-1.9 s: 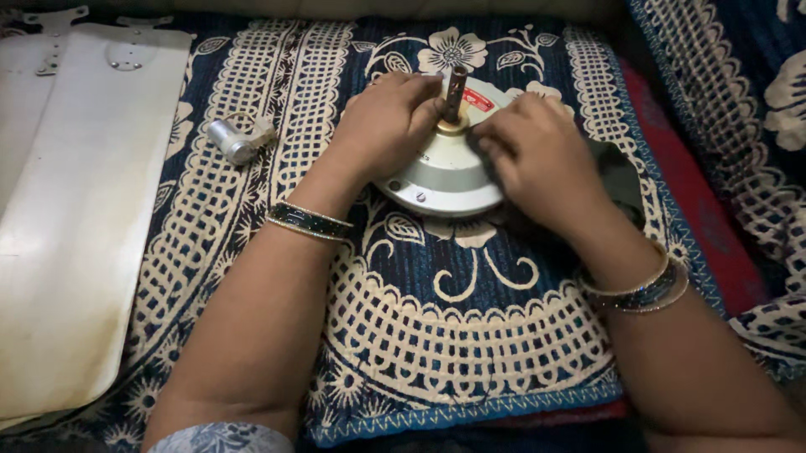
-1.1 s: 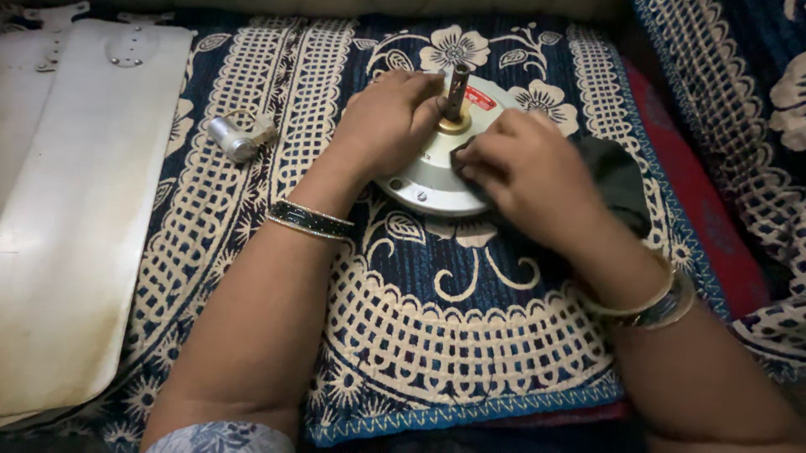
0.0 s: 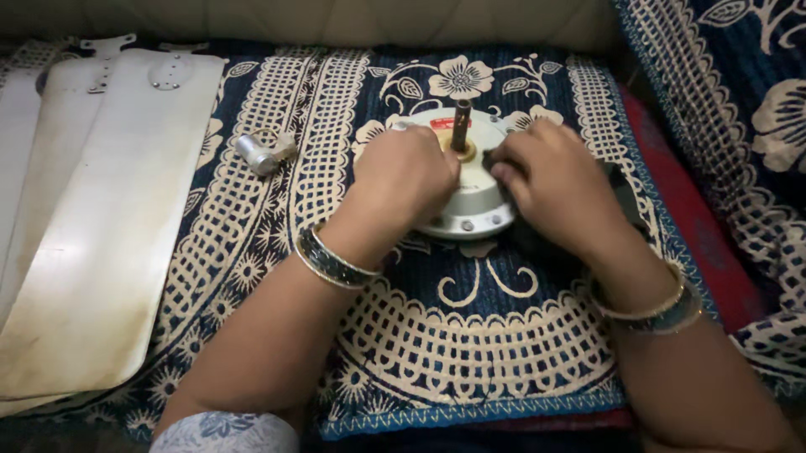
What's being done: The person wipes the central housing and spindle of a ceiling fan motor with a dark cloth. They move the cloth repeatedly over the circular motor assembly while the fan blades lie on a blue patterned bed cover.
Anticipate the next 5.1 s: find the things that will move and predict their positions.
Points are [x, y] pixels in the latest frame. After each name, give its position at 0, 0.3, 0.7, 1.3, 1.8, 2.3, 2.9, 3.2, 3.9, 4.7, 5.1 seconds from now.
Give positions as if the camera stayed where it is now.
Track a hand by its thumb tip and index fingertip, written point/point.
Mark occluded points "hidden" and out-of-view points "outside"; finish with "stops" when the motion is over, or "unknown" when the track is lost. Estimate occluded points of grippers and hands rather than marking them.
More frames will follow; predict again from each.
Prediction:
dark wiping cloth: [613, 201] [620, 203] [611, 199] [613, 200] [608, 196] [610, 191] [598, 197] [615, 194] [601, 198] [596, 194] [594, 196]
left hand: [446, 146]/[422, 153] [467, 168]/[418, 156] [479, 222]/[459, 122] [468, 217]/[453, 120] [472, 220]/[453, 118] [478, 214]/[446, 118] [482, 207]/[441, 115] [486, 208]/[441, 116] [482, 208]/[449, 110] stops
right hand: [495, 173]/[500, 162] [497, 162]/[501, 155] [482, 175]/[484, 167] [503, 168]/[492, 159] [494, 173]/[484, 165] [496, 153]/[488, 149] [489, 175]/[476, 167] [511, 151]/[496, 141] [493, 178]/[475, 167] [483, 185]/[466, 175] [478, 186]/[467, 176]

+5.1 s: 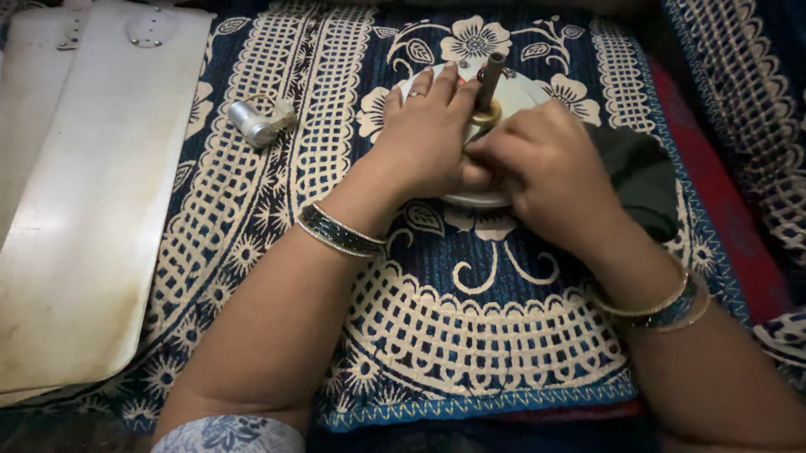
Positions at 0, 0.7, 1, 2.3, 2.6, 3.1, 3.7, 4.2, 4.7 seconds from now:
dark wiping cloth: [631, 172] [652, 172] [656, 174] [658, 179] [655, 175] [658, 173] [650, 178] [666, 166] [676, 164]
right hand: [499, 159]/[488, 147] [519, 138]/[507, 128] [520, 130]/[510, 123] [525, 127]/[516, 117] [523, 124]/[512, 118] [539, 123]/[518, 109] [518, 164]/[496, 146] [542, 150]/[519, 139] [551, 146]/[529, 133]

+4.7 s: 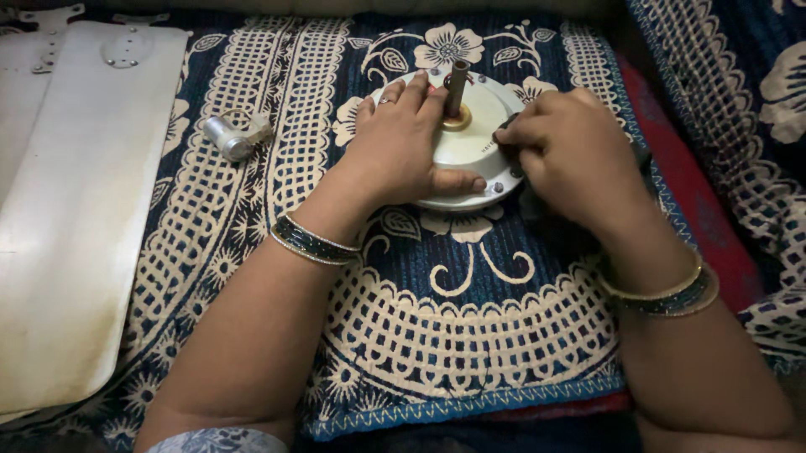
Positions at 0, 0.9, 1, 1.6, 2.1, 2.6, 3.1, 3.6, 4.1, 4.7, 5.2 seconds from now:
dark wiping cloth: [639, 161] [637, 164] [639, 166] [634, 176] [620, 174] [634, 167] [635, 170] [565, 227] [566, 232] [610, 172] [612, 172]
left hand: [477, 188]/[437, 86] [477, 186]/[438, 86] [476, 187]/[436, 87] [463, 193]/[409, 121] [421, 181]/[418, 74] [485, 192]/[429, 85] [442, 183]/[406, 91] [439, 182]/[422, 82] stops
right hand: [521, 149]/[499, 137] [513, 145]/[495, 141] [521, 137]/[502, 130] [512, 151]/[492, 143] [492, 158]/[473, 148] [506, 130]/[487, 122] [516, 130]/[494, 117] [514, 146]/[492, 137] [506, 158]/[486, 151] [483, 175]/[461, 161] [478, 175]/[461, 164]

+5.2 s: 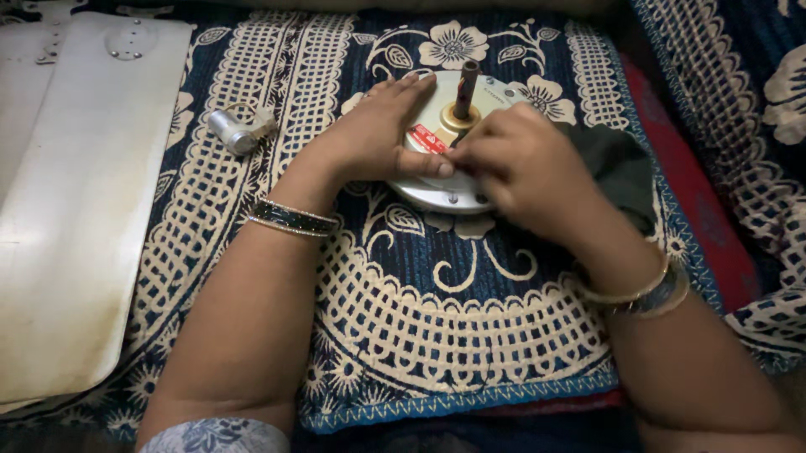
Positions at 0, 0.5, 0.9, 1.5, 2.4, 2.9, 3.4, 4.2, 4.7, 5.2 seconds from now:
dark wiping cloth: [613, 169] [611, 172] [606, 172] [630, 171] [629, 178] [623, 176] [616, 167] [612, 174] [610, 178] [607, 179]
left hand: [444, 179]/[427, 78] [445, 179]/[426, 77] [450, 182]/[425, 77] [462, 186]/[415, 93] [455, 195]/[453, 94] [457, 194]/[457, 95] [455, 187]/[462, 83] [438, 173]/[439, 90] [446, 185]/[451, 93] [453, 196]/[447, 94]
right hand: [481, 170]/[464, 159] [490, 151]/[476, 141] [475, 153]/[483, 124] [499, 116]/[517, 95] [497, 117]/[512, 105] [487, 131]/[497, 119] [479, 141]/[486, 126] [472, 112]/[481, 103] [487, 126]/[499, 113] [475, 151]/[484, 136]

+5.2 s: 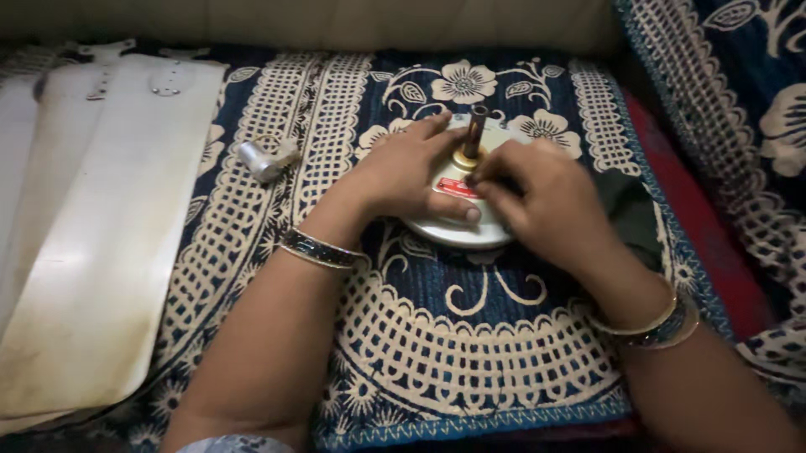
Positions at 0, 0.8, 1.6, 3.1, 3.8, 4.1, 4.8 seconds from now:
dark wiping cloth: [622, 209] [632, 205] [642, 195] [645, 202] [632, 207] [624, 207] [631, 207]
right hand: [493, 181]/[502, 168] [504, 182]/[510, 170] [517, 190]/[517, 175] [510, 168]/[516, 154] [493, 183]/[497, 169] [485, 192]/[490, 178] [501, 175]/[508, 163]

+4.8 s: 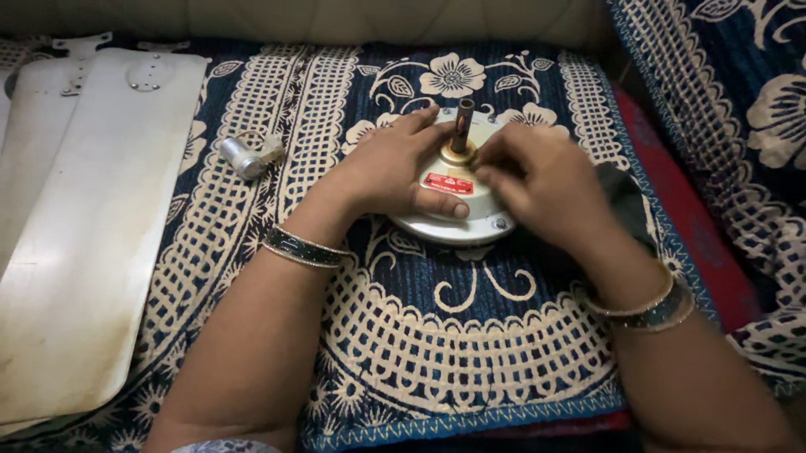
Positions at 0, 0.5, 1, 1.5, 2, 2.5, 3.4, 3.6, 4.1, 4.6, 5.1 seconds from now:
dark wiping cloth: [617, 200] [604, 202] [613, 198] [561, 233] [564, 241] [621, 205] [612, 202] stops
left hand: [460, 220]/[456, 125] [459, 221]/[457, 126] [459, 221]/[457, 124] [492, 225]/[418, 121] [461, 207]/[446, 113] [455, 209]/[441, 131] stops
right hand: [487, 168]/[494, 156] [472, 187]/[477, 174] [474, 212]/[477, 188] [503, 172]/[505, 152] [494, 168]/[492, 157] [488, 160]/[483, 150] [487, 181]/[478, 174] [494, 174]/[482, 167] [496, 167]/[486, 161] [488, 183]/[474, 175] [489, 166]/[477, 158]

